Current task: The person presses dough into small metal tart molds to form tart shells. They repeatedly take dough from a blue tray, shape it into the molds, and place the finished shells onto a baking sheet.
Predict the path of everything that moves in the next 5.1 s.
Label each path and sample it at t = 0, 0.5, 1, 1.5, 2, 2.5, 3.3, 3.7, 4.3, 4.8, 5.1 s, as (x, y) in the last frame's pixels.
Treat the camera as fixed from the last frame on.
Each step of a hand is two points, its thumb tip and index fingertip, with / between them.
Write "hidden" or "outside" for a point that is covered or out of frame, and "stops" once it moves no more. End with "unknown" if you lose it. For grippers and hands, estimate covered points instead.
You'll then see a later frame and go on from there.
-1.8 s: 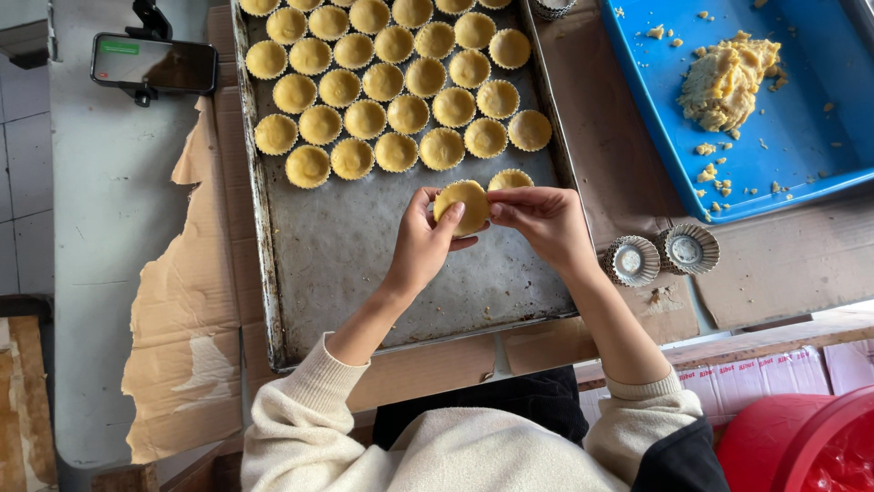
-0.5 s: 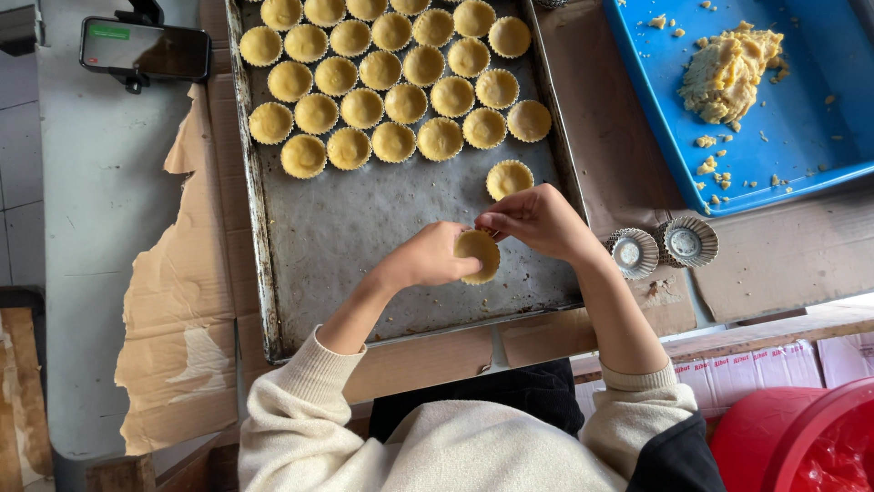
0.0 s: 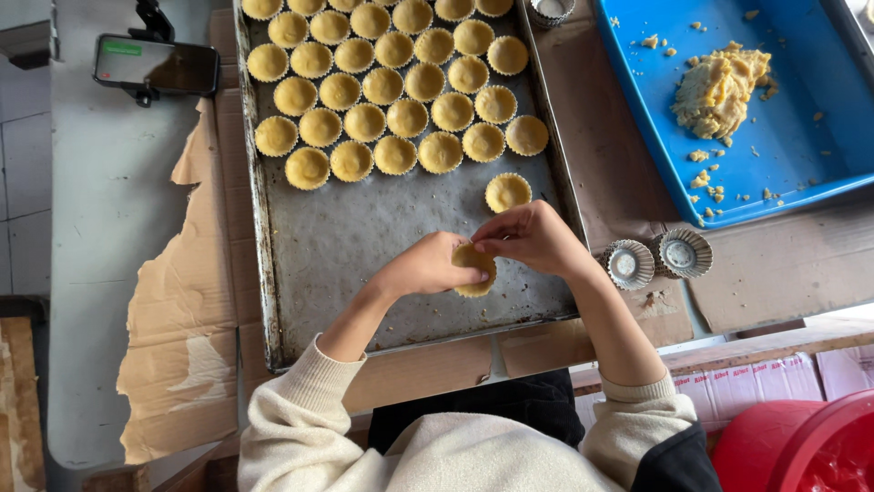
fluted metal tart mold lined with dough: (471, 271) (451, 257) (461, 271) (465, 270) (530, 254) (603, 223) (538, 224) (484, 248) (468, 252) (471, 253) (466, 249)
left hand: (484, 279)/(477, 272) (462, 257)/(463, 256) (468, 282)/(464, 277) (473, 278)/(468, 272) (543, 242)/(540, 258) (591, 204)/(606, 218) (535, 206)/(532, 225) (479, 241)/(475, 245) (458, 237)/(456, 244) (465, 245)/(463, 250) (453, 241)/(455, 257)
right hand: (481, 250)/(476, 238) (491, 229)/(488, 223) (469, 241)/(465, 234) (482, 249)/(477, 239) (721, 161)/(707, 147) (742, 166)/(746, 130) (550, 210)/(561, 232) (494, 235)/(510, 254) (476, 245)/(494, 263) (478, 238)/(496, 257) (472, 239)/(489, 263)

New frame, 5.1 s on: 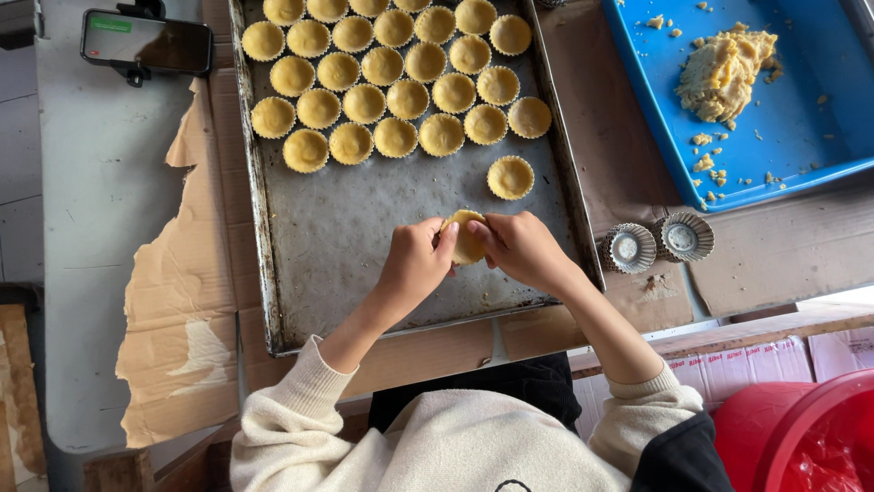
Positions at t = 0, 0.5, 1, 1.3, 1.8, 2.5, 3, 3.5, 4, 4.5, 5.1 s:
fluted metal tart mold lined with dough: (466, 236) (467, 236) (469, 240) (469, 241) (464, 265) (458, 283) (458, 281) (456, 275) (456, 266) (455, 253) (460, 273)
left hand: (453, 229)/(455, 245) (458, 224)/(454, 239) (463, 225)/(458, 225) (461, 227)/(456, 235) (463, 253)/(465, 237) (465, 272)/(463, 236) (466, 269)/(464, 231) (460, 264)/(461, 228) (460, 255)/(458, 222) (464, 249)/(454, 225) (470, 273)/(454, 221)
right hand: (472, 227)/(489, 251) (472, 226)/(492, 252) (474, 226)/(496, 244) (476, 225)/(494, 244) (483, 231)/(465, 222) (474, 256)/(459, 255) (474, 256)/(466, 252) (475, 253)/(470, 247) (475, 254)/(470, 244) (483, 225)/(481, 217) (466, 250)/(457, 242)

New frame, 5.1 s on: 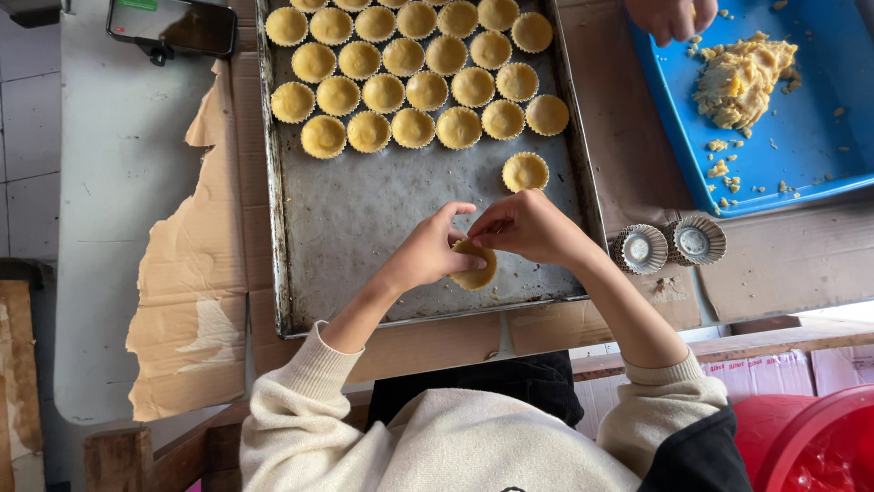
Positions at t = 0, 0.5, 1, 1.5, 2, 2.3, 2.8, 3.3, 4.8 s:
fluted metal tart mold lined with dough: (472, 264) (472, 229) (471, 238) (476, 249) (554, 230) (601, 213) (607, 182) (531, 212) (457, 210)
left hand: (483, 263)/(469, 212) (477, 241)/(474, 217) (485, 245)/(475, 224) (485, 252)/(479, 237) (565, 209)/(565, 227) (600, 187)/(610, 200) (588, 181)/(601, 168) (526, 195)/(527, 203) (461, 216)/(457, 212)
right hand: (480, 240)/(471, 232) (493, 220)/(492, 209) (487, 221)/(484, 208) (537, 202)/(537, 191) (751, 145)/(763, 146) (737, 164)/(743, 144) (634, 165)/(636, 186) (543, 194)/(559, 209) (509, 207)/(502, 223)

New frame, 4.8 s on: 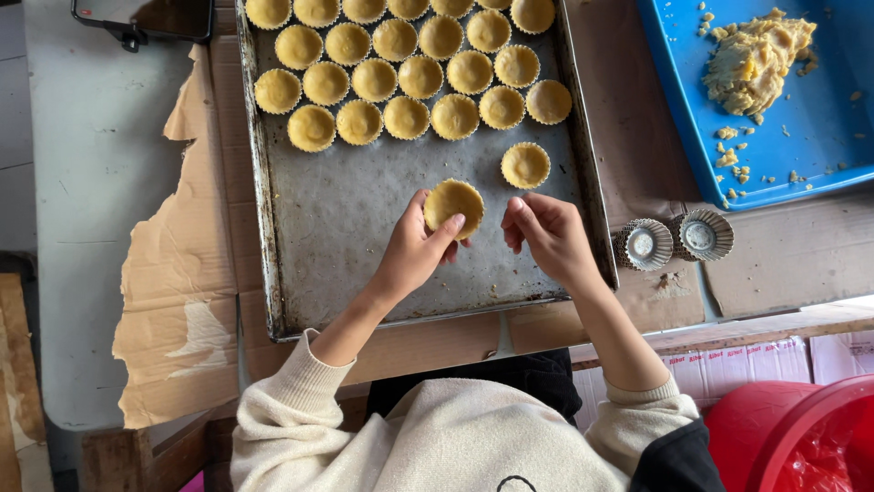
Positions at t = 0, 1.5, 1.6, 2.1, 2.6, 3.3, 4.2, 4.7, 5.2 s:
fluted metal tart mold lined with dough: (453, 209) (473, 288) (473, 287) (468, 287) (467, 291) (468, 236) (458, 220) (461, 234) (478, 241)
left hand: (458, 217)/(454, 212) (479, 279)/(472, 290) (477, 279)/(470, 290) (471, 285)/(461, 292) (472, 280)/(463, 287) (469, 236)/(478, 237) (449, 208)/(466, 223) (458, 216)/(462, 238) (467, 221)/(480, 240)
right hand: (509, 207)/(501, 223) (475, 242)/(498, 278) (477, 238)/(495, 279) (478, 230)/(490, 269) (463, 255)/(478, 276) (494, 203)/(491, 250) (499, 208)/(494, 236) (486, 213)/(476, 214) (571, 191)/(571, 177)

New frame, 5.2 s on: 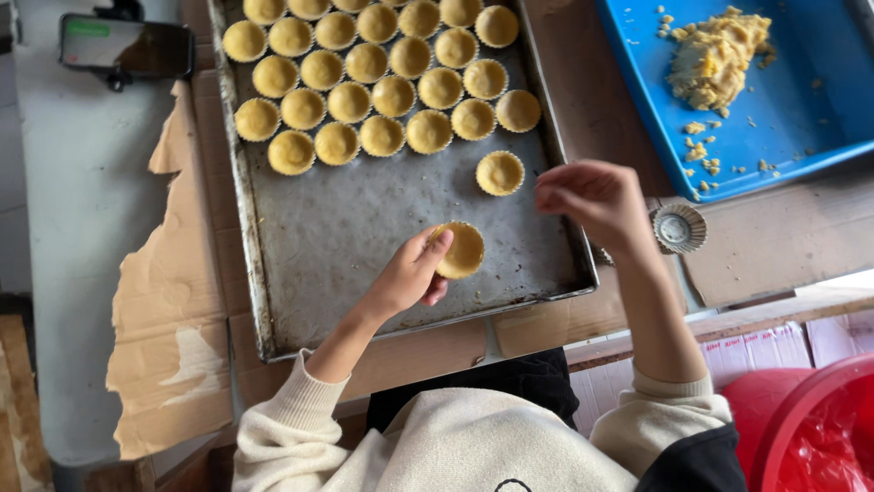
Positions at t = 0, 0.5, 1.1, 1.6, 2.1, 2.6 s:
fluted metal tart mold lined with dough: (456, 250) (478, 257) (479, 255) (482, 249) (447, 242) (436, 252)
left hand: (443, 232)/(459, 249) (476, 241)/(474, 267) (477, 240)/(481, 262) (481, 236)/(480, 257) (437, 225)/(447, 245) (421, 234)/(429, 231)
right hand: (542, 195)/(540, 182) (738, 133)/(725, 86) (701, 112)/(714, 121) (592, 168)/(591, 163) (454, 228)/(474, 244) (440, 233)/(459, 246)

